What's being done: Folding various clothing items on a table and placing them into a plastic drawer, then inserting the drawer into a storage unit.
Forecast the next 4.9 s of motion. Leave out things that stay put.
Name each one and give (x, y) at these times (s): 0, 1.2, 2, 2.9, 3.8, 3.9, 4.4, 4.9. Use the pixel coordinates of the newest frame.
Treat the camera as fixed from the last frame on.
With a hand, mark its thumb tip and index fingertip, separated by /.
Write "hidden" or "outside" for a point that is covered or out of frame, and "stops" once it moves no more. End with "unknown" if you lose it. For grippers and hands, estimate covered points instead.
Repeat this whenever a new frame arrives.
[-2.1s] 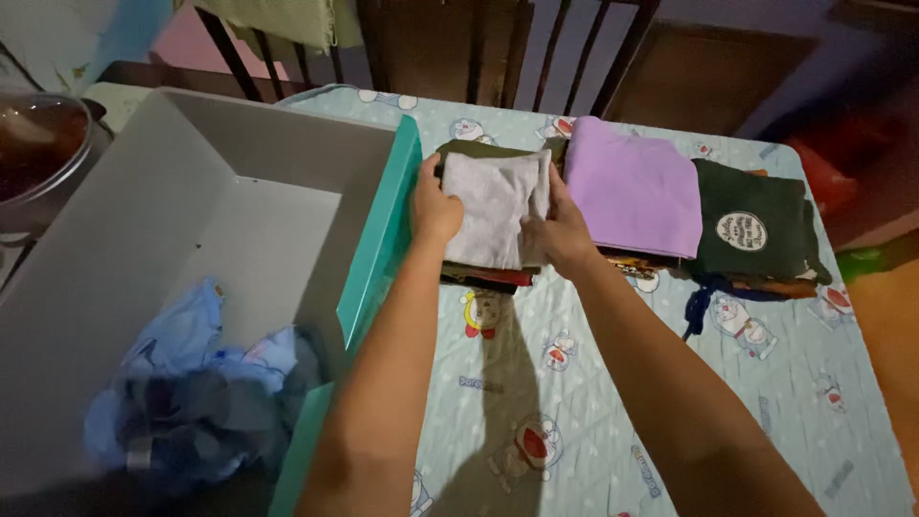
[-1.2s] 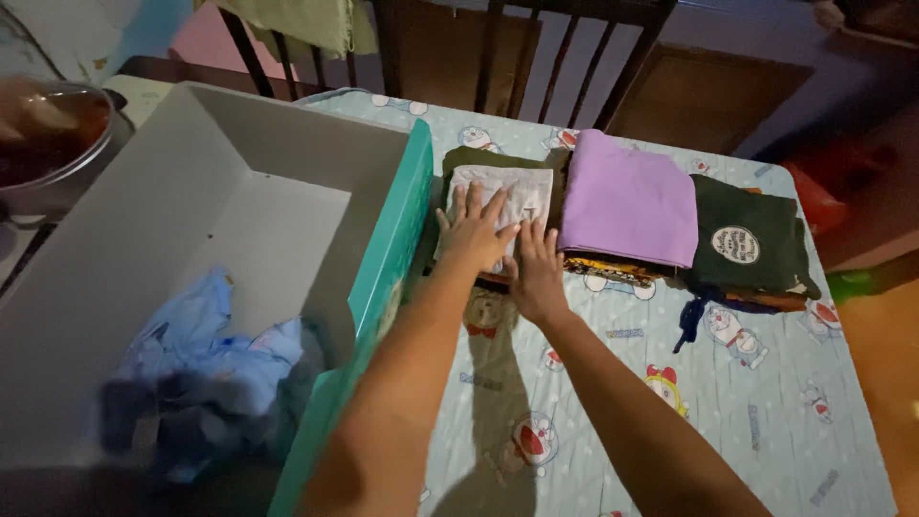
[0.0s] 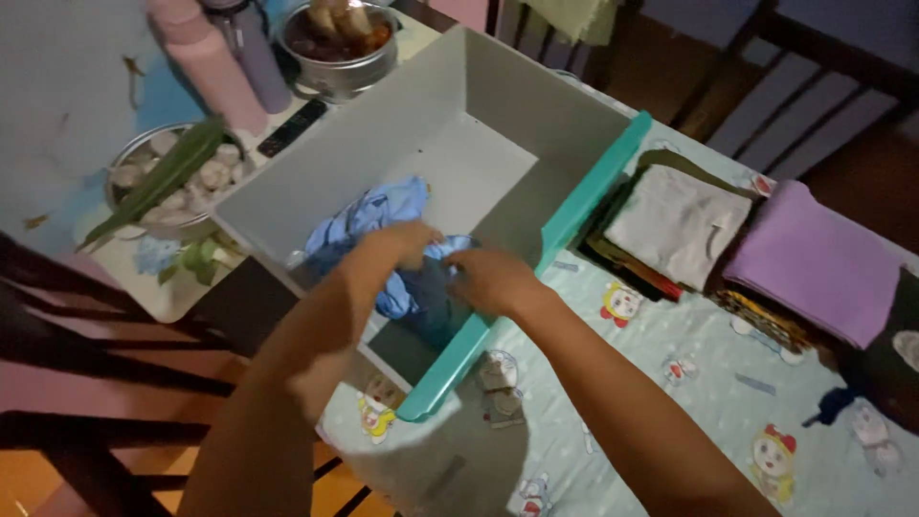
blue patterned shorts: (395, 258) (645, 183) (775, 436) outside (831, 442) (838, 448) (732, 454) (796, 499)
left hand: (415, 266)/(438, 244) (651, 214)/(709, 152) (833, 401)/(847, 380) outside (707, 433)/(717, 408) (705, 426)/(715, 410) (692, 362)/(731, 375) (761, 371)/(771, 373)
right hand: (450, 291)/(445, 267) (681, 155)/(632, 152) (840, 421)/(785, 400) (743, 507)/(756, 470) outside outside (818, 515)/(766, 480) outside/(808, 471)

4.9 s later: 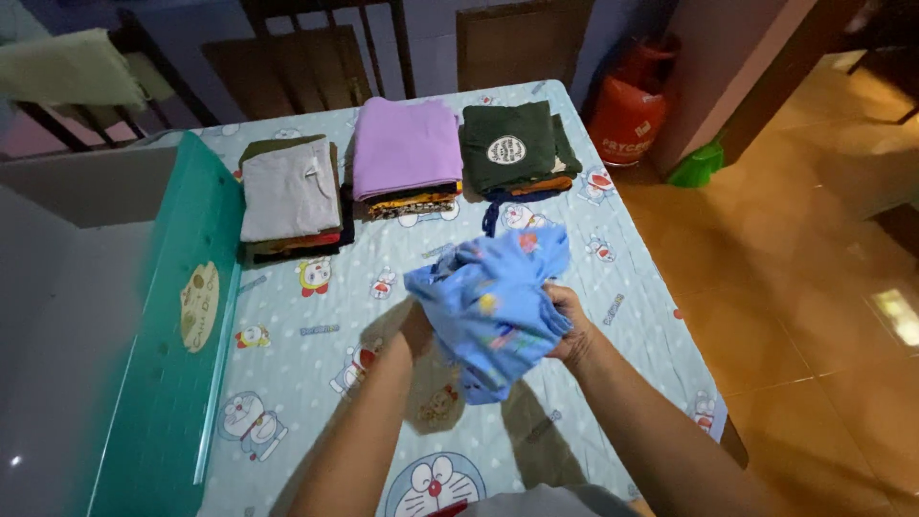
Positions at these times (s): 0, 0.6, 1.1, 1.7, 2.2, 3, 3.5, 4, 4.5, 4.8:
blue patterned shorts: (488, 304) (471, 290) (479, 235) (488, 232) (495, 217) (353, 188) (454, 312) (473, 327) (483, 315) (482, 314)
left hand: (415, 243)/(430, 238) (424, 247)/(433, 237) (399, 160)/(352, 144) (391, 162)/(354, 166) (369, 169)/(341, 152) (209, 184)/(193, 200) (507, 450)/(511, 415) (536, 467)/(549, 429) (528, 431)/(515, 406) (411, 441)/(425, 428)
right hand: (539, 295)/(498, 278) (571, 329)/(548, 297) (571, 231)/(587, 220) (592, 191)/(608, 173) (674, 158)/(680, 163) (529, 168)/(523, 113) (562, 264)/(561, 227) (576, 357)/(558, 317) (563, 432)/(534, 408) (566, 428)/(534, 408)

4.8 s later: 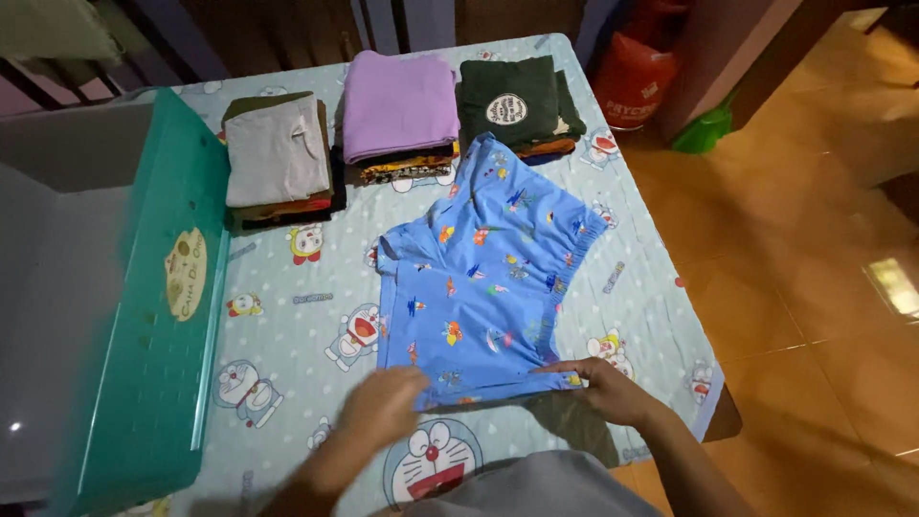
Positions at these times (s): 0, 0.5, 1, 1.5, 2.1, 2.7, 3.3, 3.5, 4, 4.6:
blue patterned shorts: (481, 280) (491, 323) (502, 313) (507, 289) (516, 301) (518, 272) (516, 176) (512, 180) (487, 152) (496, 308)
left hand: (406, 406)/(421, 393) (396, 449)/(395, 444) (412, 312)/(422, 311) (485, 199)/(486, 201) (509, 211)/(512, 209) (452, 210)/(486, 204) (379, 128)/(380, 111) (379, 129)/(382, 110) (370, 147)/(376, 131) (423, 392)/(433, 380)
right hand: (564, 396)/(533, 376) (573, 454)/(545, 445) (585, 356)/(573, 360) (610, 284)/(618, 276) (597, 295)/(599, 309) (621, 249)/(619, 244) (636, 169)/(634, 151) (642, 151)/(647, 133) (621, 147)/(621, 118) (612, 356)/(591, 340)

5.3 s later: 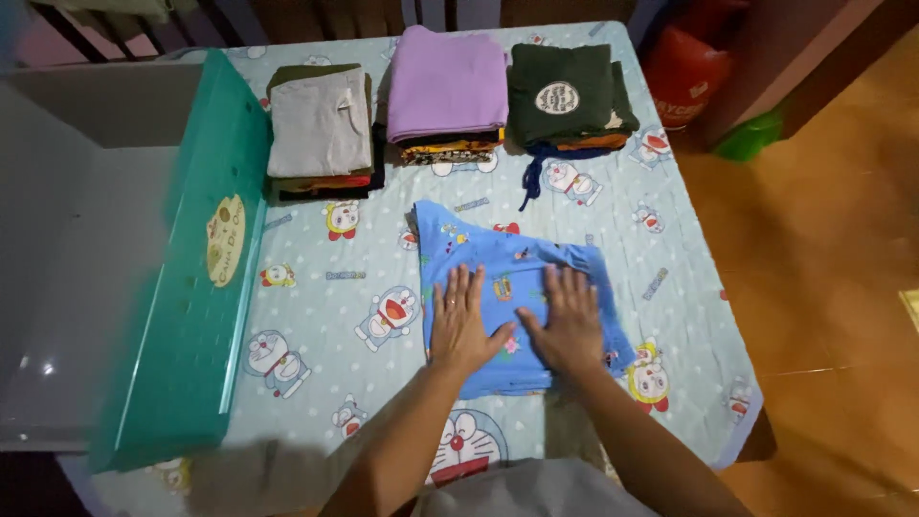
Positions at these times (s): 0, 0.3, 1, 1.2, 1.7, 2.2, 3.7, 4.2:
blue patterned shorts: (514, 304) (518, 304) (520, 309) (520, 314) (523, 321) (529, 332) (552, 315) (551, 304)
left hand: (509, 319)/(473, 262) (480, 288)/(460, 251) (463, 241)/(463, 220) (450, 248)/(461, 234) (478, 341)/(470, 315) (420, 329)/(413, 330) (564, 347)/(551, 290) (576, 352)/(561, 294)
right hand: (518, 310)/(552, 265) (532, 309)/(573, 267) (533, 311)/(568, 269) (533, 310)/(567, 268) (533, 310)/(568, 269) (487, 323)/(496, 291) (565, 302)/(580, 279) (511, 319)/(524, 273)

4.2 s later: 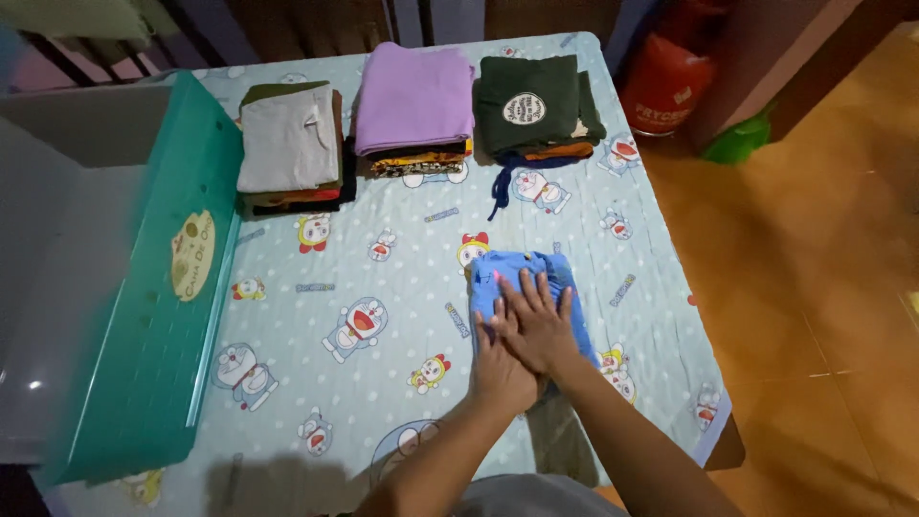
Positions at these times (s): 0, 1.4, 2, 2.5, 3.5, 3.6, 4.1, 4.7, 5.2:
blue patterned shorts: (528, 309) (539, 318) (518, 276) (567, 161) (552, 88) (553, 88) (550, 77) stops
left hand: (554, 356)/(537, 298) (540, 386)/(553, 354) (477, 295)/(502, 293) (519, 184)/(526, 170) (508, 106)/(488, 102) (509, 113)/(491, 105) (504, 143)/(493, 134) (421, 183)/(424, 174) (194, 183)/(195, 169)
right hand: (490, 324)/(504, 278) (541, 312)/(554, 291) (567, 254)/(533, 270) (613, 165)/(591, 163) (584, 102)/(574, 94) (585, 103)/(575, 92) (599, 135)/(603, 123) (562, 183)/(570, 172) (437, 190)/(435, 179)

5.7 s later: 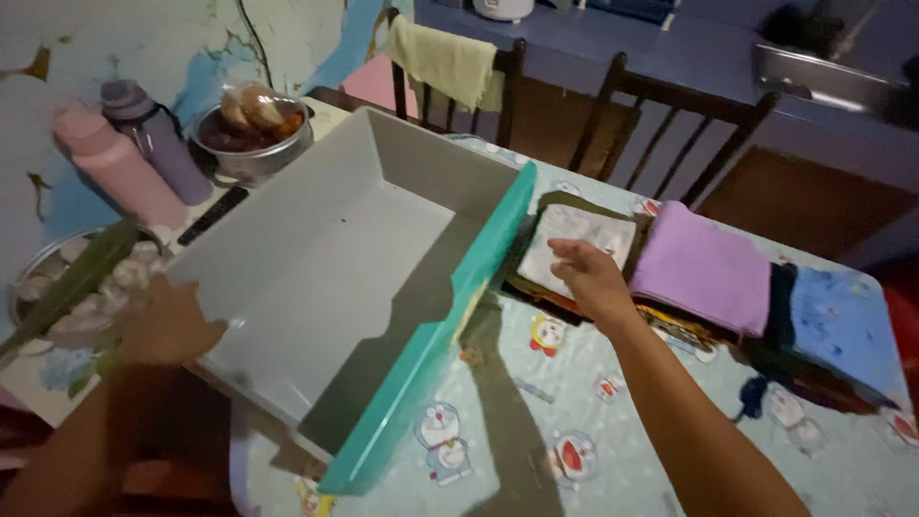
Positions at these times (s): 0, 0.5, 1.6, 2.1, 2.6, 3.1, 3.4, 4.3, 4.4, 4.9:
grey plastic drawer with teal front: (345, 294) (338, 285) (319, 274) (460, 325) (608, 425) (666, 464) (676, 478) (645, 438) stops
left hand: (227, 326)/(200, 288) (164, 348)/(123, 313) (91, 300)/(58, 274) (268, 235)/(270, 198) (488, 269)/(510, 223) (581, 305)/(601, 261) (600, 318)/(615, 270) (749, 285)/(769, 248) (779, 291)/(795, 258) (782, 301)/(799, 281)
right hand: (557, 266)/(553, 247) (465, 206)/(471, 166) (529, 143)/(554, 138) (756, 350)/(775, 380) outside outside outside outside (901, 314)/(898, 315) (826, 276)/(855, 270)

